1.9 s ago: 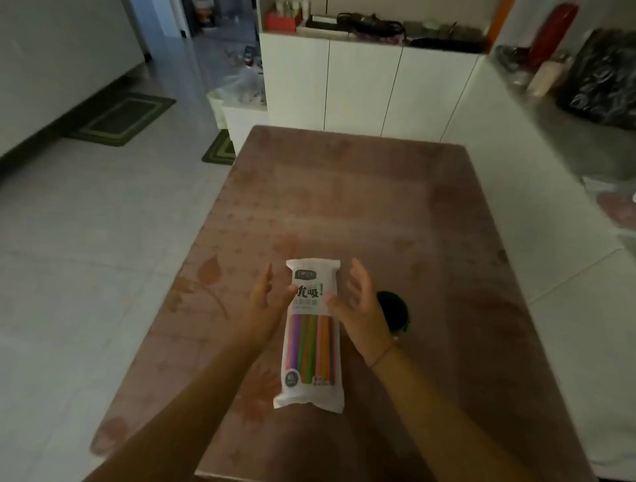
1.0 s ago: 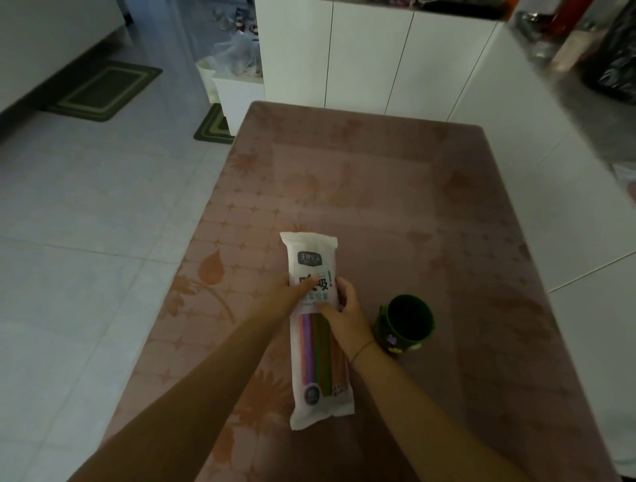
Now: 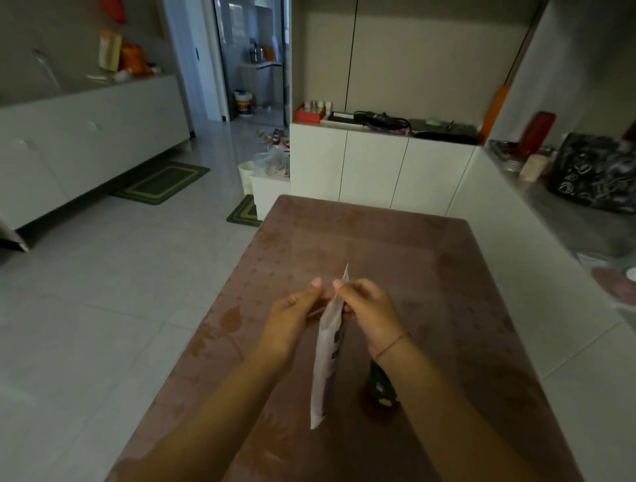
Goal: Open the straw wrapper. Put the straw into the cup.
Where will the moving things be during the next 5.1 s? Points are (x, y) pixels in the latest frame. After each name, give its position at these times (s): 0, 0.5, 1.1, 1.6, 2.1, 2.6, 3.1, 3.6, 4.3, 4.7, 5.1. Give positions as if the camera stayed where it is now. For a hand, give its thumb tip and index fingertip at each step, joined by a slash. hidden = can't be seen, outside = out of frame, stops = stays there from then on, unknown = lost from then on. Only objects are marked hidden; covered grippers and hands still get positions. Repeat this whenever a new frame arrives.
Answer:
white plastic straw packet: (328, 350) (328, 359) (334, 365) (334, 358) (352, 312) (334, 337) (341, 319) (312, 283) (301, 288) (291, 293) (282, 300)
left hand: (320, 281)/(340, 292) (334, 307)/(337, 308) (338, 311)/(343, 320) (327, 302)/(329, 310) (345, 293)/(345, 298) (332, 283)/(334, 294) (317, 309)/(360, 327) (336, 294)/(324, 277) (321, 293)/(311, 275) (327, 302)/(315, 284) (319, 306)/(310, 291)
right hand: (334, 281)/(334, 290) (334, 303)/(331, 307) (345, 311)/(341, 318) (354, 308)/(348, 312) (361, 297)/(365, 287) (369, 306)/(358, 300) (382, 299)/(373, 292) (413, 308)/(383, 303) (395, 313)/(385, 312) (392, 321)/(391, 311) (408, 316)/(401, 316)

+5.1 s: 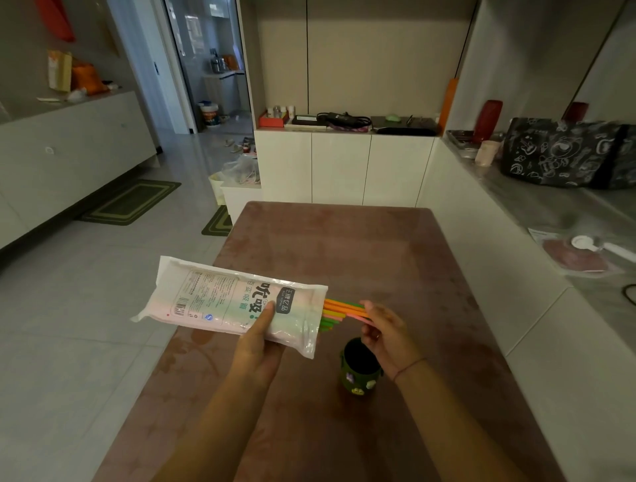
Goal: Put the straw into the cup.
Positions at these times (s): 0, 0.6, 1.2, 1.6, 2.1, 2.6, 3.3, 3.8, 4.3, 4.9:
white plastic straw packet: (237, 303) (235, 315) (257, 323) (217, 321) (226, 325) (234, 323) (230, 327) (238, 328) (249, 303) (245, 317)
bunch of mostly orange straws: (347, 310) (355, 313) (386, 320) (389, 308) (423, 324) (442, 315) (419, 319) (407, 317) stops
left hand: (277, 305)/(268, 292) (274, 310)/(264, 300) (290, 317)/(281, 307) (256, 312)/(246, 304) (261, 317)/(252, 308) (268, 317)/(259, 307) (266, 319)/(257, 311) (274, 321)/(264, 313) (292, 310)/(280, 296) (280, 313)/(269, 299)
right hand: (364, 305)/(358, 306) (381, 305)/(372, 303) (361, 308)/(354, 302) (401, 301)/(393, 300) (435, 312)/(435, 322) (451, 305)/(453, 315) (409, 312)/(412, 316) (393, 340)/(399, 342) (368, 306)/(346, 306) (340, 303)/(337, 303)

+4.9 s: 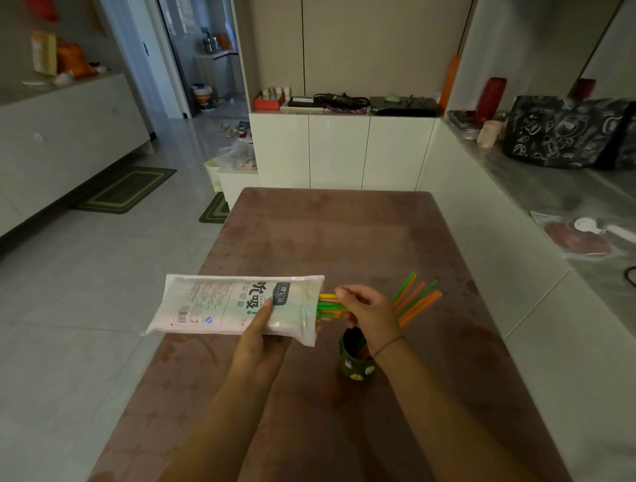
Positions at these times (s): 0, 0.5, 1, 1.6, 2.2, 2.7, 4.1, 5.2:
white plastic straw packet: (240, 306) (234, 313) (235, 318) (234, 318) (226, 326) (247, 322) (246, 319) (259, 316)
bunch of green, yellow and pink straws: (332, 302) (335, 299) (340, 288) (356, 286) (369, 285) (361, 288) (435, 286) (399, 309)
left hand: (276, 301)/(265, 287) (272, 306)/(262, 297) (269, 306)/(260, 300) (264, 307)/(257, 302) (257, 312)/(250, 307) (275, 310)/(267, 306) (278, 309)/(270, 305) (292, 307)/(283, 304)
right hand: (338, 291)/(335, 291) (358, 283)/(348, 289) (355, 280)/(349, 270) (373, 269)/(365, 273) (390, 260)/(379, 268) (361, 271)/(347, 279) (437, 266)/(431, 280) (408, 288)/(421, 276)

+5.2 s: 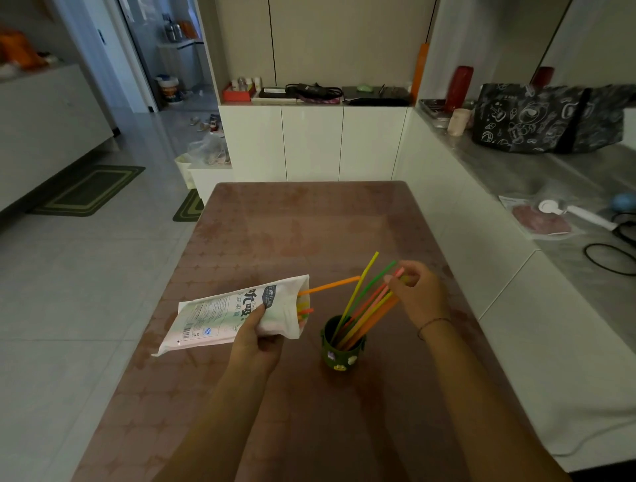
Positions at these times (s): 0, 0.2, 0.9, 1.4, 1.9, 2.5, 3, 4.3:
white plastic straw packet: (237, 315) (235, 309) (230, 275) (215, 269) (223, 293) (237, 305) (235, 312) (214, 322)
bunch of purple, green and yellow straws: hidden hidden hidden (323, 295) (315, 289) (337, 287) (347, 285) (424, 260)
left hand: (271, 303)/(261, 301) (270, 298)/(260, 293) (280, 284)/(264, 265) (271, 287)/(254, 269) (262, 292)/(249, 279) (267, 298)/(260, 290) (264, 302)/(257, 297) (246, 308)/(238, 304)
right hand: (386, 277)/(397, 264) (395, 255)/(403, 244) (340, 281)/(317, 281) (324, 276)/(309, 281) (324, 284)/(322, 282) (328, 283)/(325, 276) (337, 274)/(332, 273) (418, 239)/(421, 255)

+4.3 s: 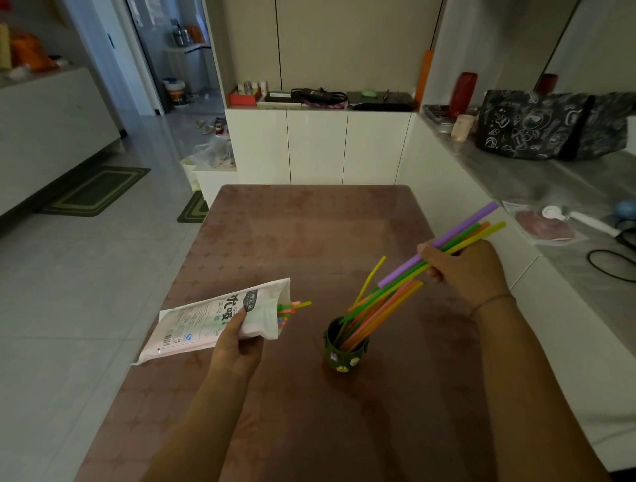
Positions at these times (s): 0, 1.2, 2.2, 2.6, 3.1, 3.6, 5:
white plastic straw packet: (219, 321) (236, 321) (231, 291) (220, 300) (216, 306) (236, 306) (220, 330)
bunch of purple, green and yellow straws: (427, 261) (367, 302) (382, 278) (382, 278) (382, 278) (382, 278) hidden
bunch of pink, green and yellow straws: hidden hidden (318, 308) (320, 297) (330, 296) (358, 297) (433, 249)
left hand: (251, 307)/(243, 304) (266, 312)/(257, 307) (273, 292)/(261, 279) (256, 294)/(243, 285) (249, 296)/(237, 291) (269, 299)/(259, 296) (249, 309)/(243, 311)
right hand: (421, 242)/(425, 257) (383, 266)/(384, 266) (317, 299)/(317, 299) (343, 295)/(338, 294) (352, 288)/(349, 287) (331, 295)/(327, 286) (409, 246)/(410, 254)

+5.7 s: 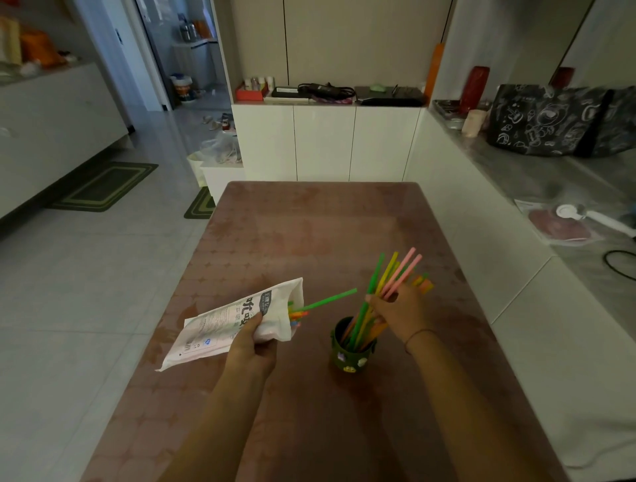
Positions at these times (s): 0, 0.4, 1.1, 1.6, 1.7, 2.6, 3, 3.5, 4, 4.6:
white plastic straw packet: (237, 324) (239, 324) (235, 323) (241, 317) (242, 316) (238, 261) (241, 277) (244, 289) (235, 301) (232, 308)
bunch of pink, green and yellow straws: (383, 292) (376, 303) (380, 304) (409, 287) stops
left hand: (266, 308)/(259, 306) (269, 309)/(264, 306) (266, 309)/(259, 306) (272, 306)/(265, 302) (273, 305)/(266, 301) (292, 290)/(282, 271) (290, 298)/(276, 277) (281, 297)/(271, 281) (268, 301)/(256, 288) (262, 302)/(253, 293)
right hand: (366, 296)/(374, 300) (377, 282)/(381, 292) (380, 282)/(390, 271) (420, 255)/(430, 235) (419, 255)/(423, 237) (340, 300)/(326, 299) (345, 288)/(330, 289) (341, 294)/(341, 291) (347, 293)/(341, 290) (363, 289)/(360, 291)

